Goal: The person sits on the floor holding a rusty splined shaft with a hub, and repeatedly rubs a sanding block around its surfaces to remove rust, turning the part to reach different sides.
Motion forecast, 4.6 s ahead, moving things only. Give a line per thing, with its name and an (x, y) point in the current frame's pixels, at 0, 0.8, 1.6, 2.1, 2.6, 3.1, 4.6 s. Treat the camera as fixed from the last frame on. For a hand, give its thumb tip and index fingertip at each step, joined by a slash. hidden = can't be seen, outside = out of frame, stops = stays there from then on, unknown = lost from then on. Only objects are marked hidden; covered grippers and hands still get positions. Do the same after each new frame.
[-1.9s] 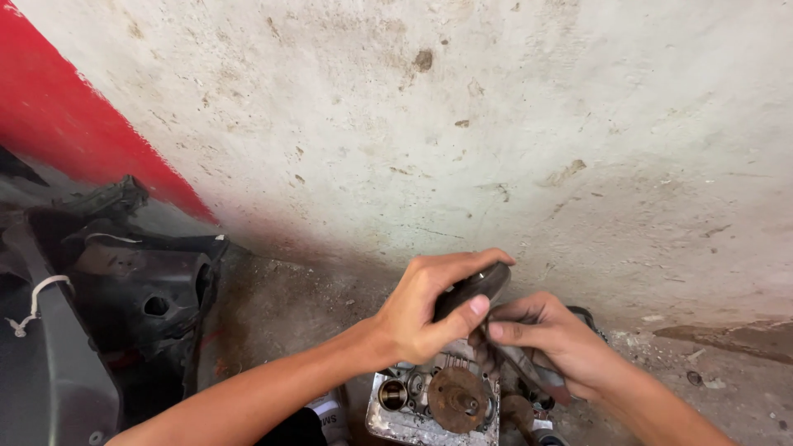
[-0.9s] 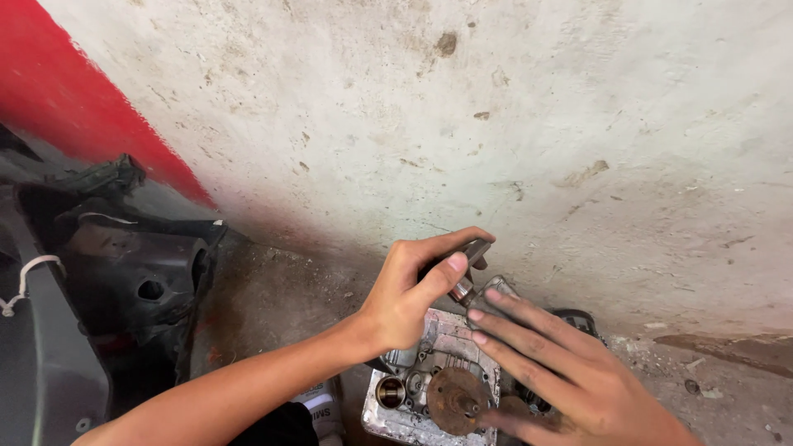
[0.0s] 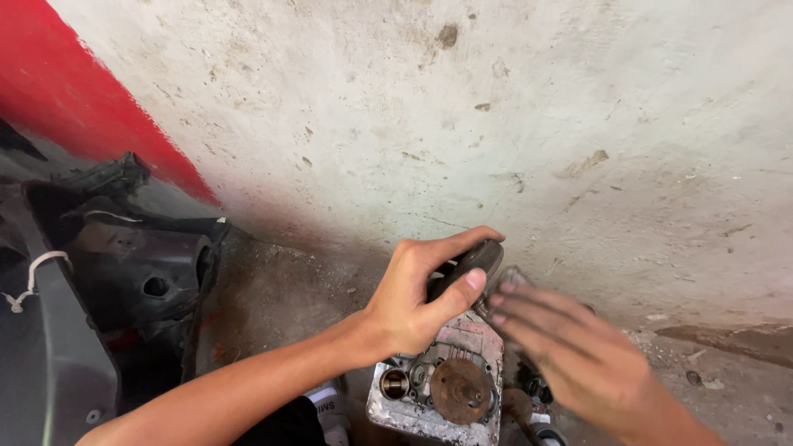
splined metal shaft with round hub: (471, 278) (475, 286) (464, 280) (481, 294) (476, 313) (475, 305) (496, 322)
folded maroon and grey sandpaper: (511, 290) (502, 316) (496, 337) (534, 378) (544, 398) (536, 390) (542, 326)
left hand: (480, 275)/(493, 238) (483, 290)/(504, 255) (467, 252)/(487, 233) (478, 281)/(500, 230) (479, 366)/(500, 258) (465, 347)/(507, 285) (497, 350)/(521, 271)
right hand: (524, 338)/(501, 310) (515, 359)/(495, 329) (520, 309)/(497, 316) (530, 332)/(513, 336) (539, 357)/(520, 355) (533, 351)/(515, 344) (516, 345)/(507, 316)

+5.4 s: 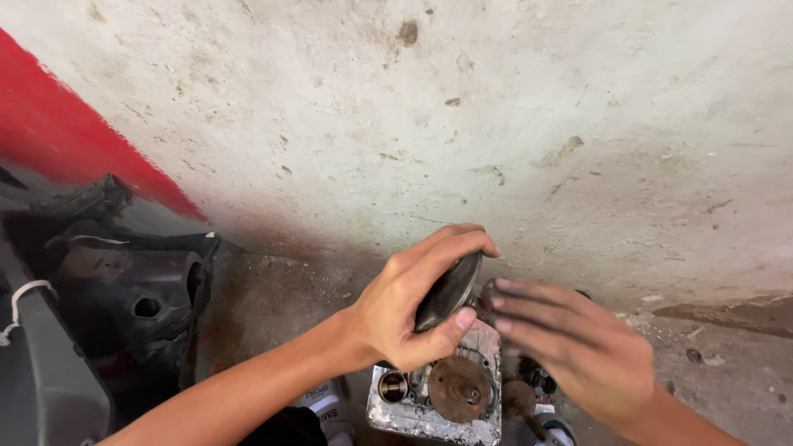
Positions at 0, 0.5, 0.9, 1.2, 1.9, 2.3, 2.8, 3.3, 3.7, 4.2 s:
splined metal shaft with round hub: (460, 296) (474, 324) (467, 319) (466, 316) (464, 316) (468, 314) (468, 315) (460, 302) stops
folded maroon and grey sandpaper: (496, 301) (527, 343) (515, 309) (516, 327) (513, 344) (523, 316) (521, 306) (505, 306) (501, 304) (525, 307)
left hand: (461, 316)/(482, 247) (480, 351)/(499, 276) (470, 344)/(489, 269) (471, 340)/(489, 266) (468, 337)/(492, 267) (472, 336)/(494, 270) (469, 336)/(498, 268) (461, 318)/(487, 251) (471, 318)/(487, 255) (471, 317)/(487, 259)
right hand: (503, 342)/(498, 313) (498, 352)/(491, 336) (505, 354)/(487, 343) (502, 347)/(486, 334) (500, 372)/(480, 355) (503, 347)/(491, 326) (506, 349)/(486, 334) (496, 350)/(490, 327) (498, 353)/(485, 326) (531, 311)/(511, 295)

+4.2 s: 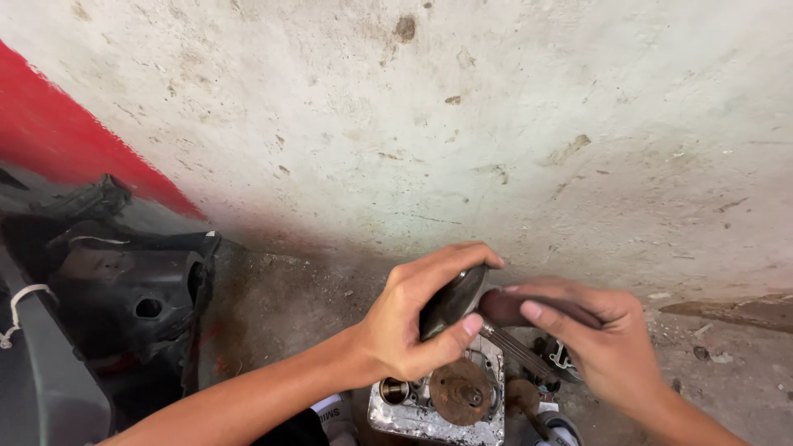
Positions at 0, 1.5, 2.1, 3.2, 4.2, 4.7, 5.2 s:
splined metal shaft with round hub: (463, 310) (481, 346) (470, 310) (463, 301) (465, 307) (475, 315) (479, 324)
folded maroon and grey sandpaper: (527, 308) (528, 331) (527, 333) (528, 314) (502, 340) (500, 355) (509, 368)
left hand: (471, 321)/(487, 262) (480, 383)/(518, 308) (477, 330)/(489, 260) (472, 317)/(490, 254) (474, 325)/(494, 261) (481, 335)/(502, 266) (481, 346)/(508, 282)
right hand: (533, 312)/(513, 296) (490, 356)/(481, 348) (495, 345)/(493, 299) (519, 335)/(502, 296) (487, 362)/(478, 304) (485, 338)/(475, 335) (486, 346)/(483, 359)

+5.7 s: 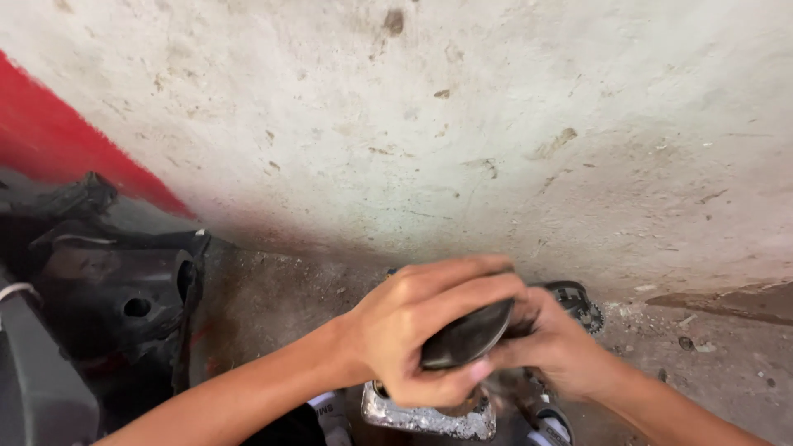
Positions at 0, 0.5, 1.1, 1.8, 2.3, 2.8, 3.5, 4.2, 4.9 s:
splined metal shaft with round hub: (475, 334) (479, 318) (468, 296) (472, 292) (470, 290) (487, 324) (490, 306) (476, 345) (491, 302)
folded maroon and grey sandpaper: (511, 364) (515, 334) (500, 321) (502, 327) (501, 327) (519, 330) (520, 327) (506, 354) (514, 341)
left hand: (485, 355)/(507, 284) (493, 333)/(506, 254) (475, 309)/(491, 252) (487, 301)/(482, 238) (485, 296)/(484, 241) (492, 344)/(514, 262) (505, 314)/(508, 248) (465, 387)/(512, 321) (512, 315)/(501, 249)
right hand: (485, 360)/(468, 341) (489, 339)/(491, 324) (478, 324)/(485, 320) (486, 323)/(491, 314) (483, 326)/(495, 315) (494, 328)/(495, 314) (496, 328)/(496, 315) (489, 339)/(494, 315) (502, 339)/(517, 327)

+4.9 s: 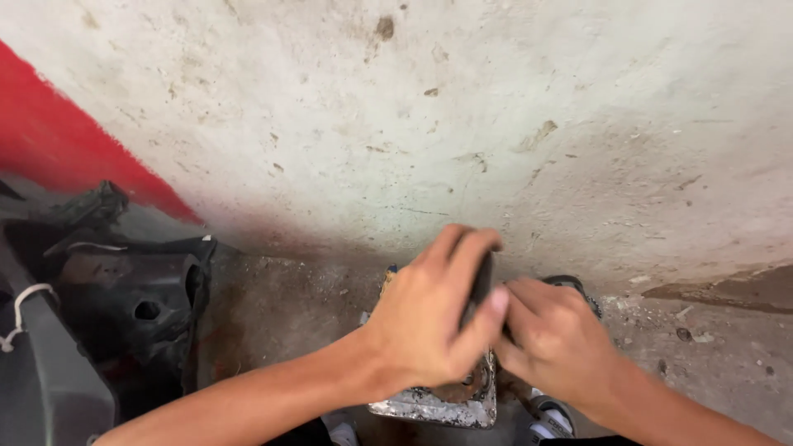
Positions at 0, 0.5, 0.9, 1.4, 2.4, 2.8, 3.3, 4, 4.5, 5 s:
splined metal shaft with round hub: (481, 289) (489, 286) (483, 273) (487, 295) (479, 263) (468, 281) (451, 321) (440, 267) (432, 256) (455, 258)
folded maroon and grey sandpaper: (506, 330) (515, 344) (509, 322) (515, 342) (508, 285) (520, 329) (505, 343) (529, 314) (545, 261) (529, 249)
left hand: (500, 299)/(491, 240) (513, 296)/(497, 243) (504, 276)/(498, 234) (506, 311)/(503, 245) (486, 287)/(494, 206) (464, 296)/(483, 228) (447, 352)/(490, 283) (438, 233)/(457, 223) (403, 210)/(443, 234) (415, 215)/(469, 250)
right hand: (495, 328)/(508, 316) (497, 343)/(507, 323) (495, 324)/(505, 310) (494, 332)/(505, 316) (492, 292)/(493, 292) (504, 323)/(497, 336) (483, 351)/(476, 334) (513, 287)/(504, 310) (552, 236)/(532, 243) (551, 223)/(529, 228)

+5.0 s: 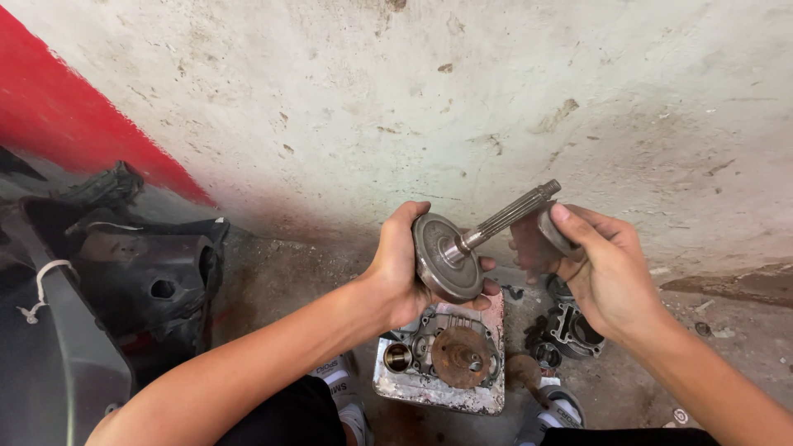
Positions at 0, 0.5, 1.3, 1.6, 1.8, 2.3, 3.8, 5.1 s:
splined metal shaft with round hub: (463, 247) (460, 236) (470, 256) (482, 274) (486, 273) (488, 278) (489, 295) (495, 305)
folded maroon and grey sandpaper: (541, 238) (527, 241) (530, 247) (524, 296) (525, 315) (527, 313) (530, 312) (532, 346)
left hand: (423, 203)/(478, 239) (422, 200)/(468, 220) (478, 247)/(490, 217) (489, 284)/(506, 229) (498, 286)/(509, 227) (499, 295)/(515, 235) (495, 314)/(523, 245) (498, 330)/(524, 259)
right hand: (565, 210)/(542, 216) (550, 216)/(525, 219) (547, 225)/(524, 234) (514, 278)/(491, 277) (512, 309)/(496, 301) (511, 311)/(498, 297) (505, 324)/(494, 309) (510, 343)/(495, 335)

